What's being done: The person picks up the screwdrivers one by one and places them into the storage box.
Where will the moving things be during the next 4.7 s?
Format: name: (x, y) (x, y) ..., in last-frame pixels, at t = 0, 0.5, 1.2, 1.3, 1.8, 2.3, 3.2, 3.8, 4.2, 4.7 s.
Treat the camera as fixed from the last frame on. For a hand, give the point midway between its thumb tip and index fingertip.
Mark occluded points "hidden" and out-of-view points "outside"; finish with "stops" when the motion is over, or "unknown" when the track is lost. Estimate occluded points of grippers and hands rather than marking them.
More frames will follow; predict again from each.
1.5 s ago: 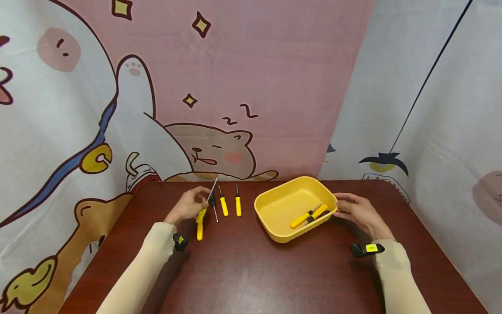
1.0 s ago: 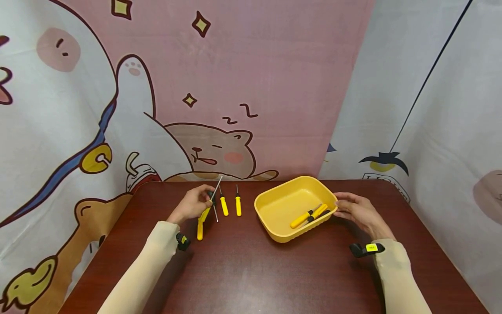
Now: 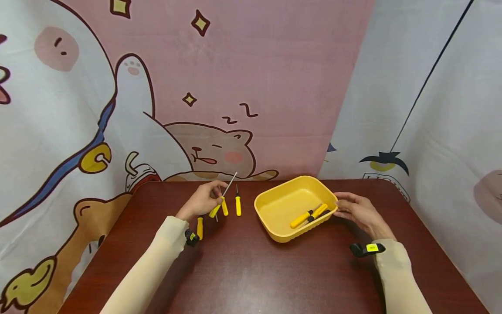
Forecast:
long screwdriver with yellow handle: (223, 197) (226, 196) (237, 196) (240, 195) (250, 195) (260, 193) (282, 195) (291, 198) (294, 202) (299, 208)
left hand: (231, 194) (236, 194) (247, 192) (249, 192) (260, 193) (269, 192) (292, 194) (301, 198) (304, 203) (309, 209)

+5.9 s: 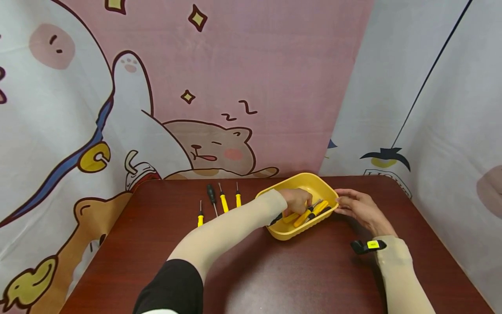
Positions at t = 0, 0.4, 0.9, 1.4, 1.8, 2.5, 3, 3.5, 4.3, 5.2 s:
left hand: (312, 212) (313, 212) (318, 204) (323, 194) (322, 186) (302, 179) (288, 179) (275, 182) (252, 186) (227, 195)

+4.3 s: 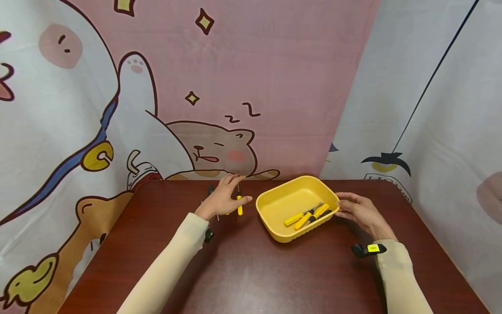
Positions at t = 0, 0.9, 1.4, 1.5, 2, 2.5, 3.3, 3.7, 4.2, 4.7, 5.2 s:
screwdriver with yellow and black handle: (202, 220) (202, 220) (202, 220) (202, 220) (202, 221) (201, 221) (200, 223) (200, 220) (201, 217) (202, 214) (209, 208)
left hand: (253, 188) (228, 196) (218, 206) (216, 208) (212, 218) (211, 223) (208, 223) (207, 220) (208, 217) (209, 213) (216, 206)

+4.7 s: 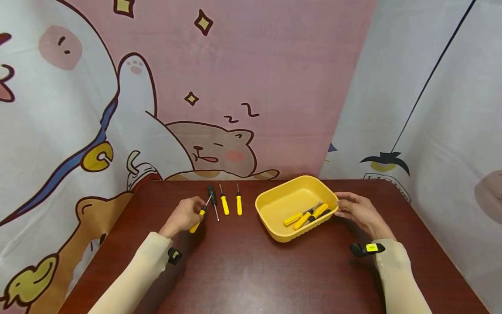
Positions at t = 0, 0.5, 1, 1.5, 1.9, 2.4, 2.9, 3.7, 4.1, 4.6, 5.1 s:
screwdriver with yellow and black handle: (202, 214) (208, 208) (215, 202) (226, 199) (237, 196) (248, 196) (258, 195) (271, 193) (277, 194) (284, 194) (290, 198)
left hand: (208, 213) (215, 206) (223, 200) (234, 198) (245, 196) (257, 194) (266, 193) (279, 193) (284, 194) (291, 194) (298, 198)

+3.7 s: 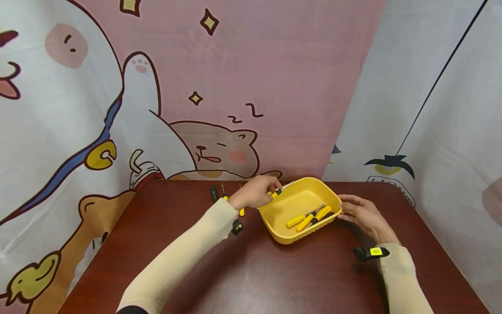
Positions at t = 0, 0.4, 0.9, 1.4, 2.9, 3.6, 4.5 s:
screwdriver with yellow and black handle: (274, 194) (280, 196) (287, 196) (293, 200) (302, 207) (304, 210) (304, 212)
left hand: (282, 194) (287, 195) (294, 195) (301, 200) (313, 207) (315, 210) (315, 211)

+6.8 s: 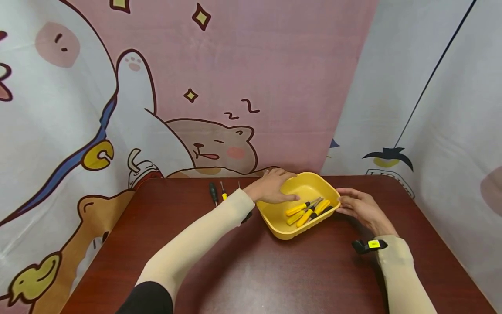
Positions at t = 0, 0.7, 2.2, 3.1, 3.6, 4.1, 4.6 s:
left hand: (304, 187) (282, 184) (230, 180) (218, 187) stops

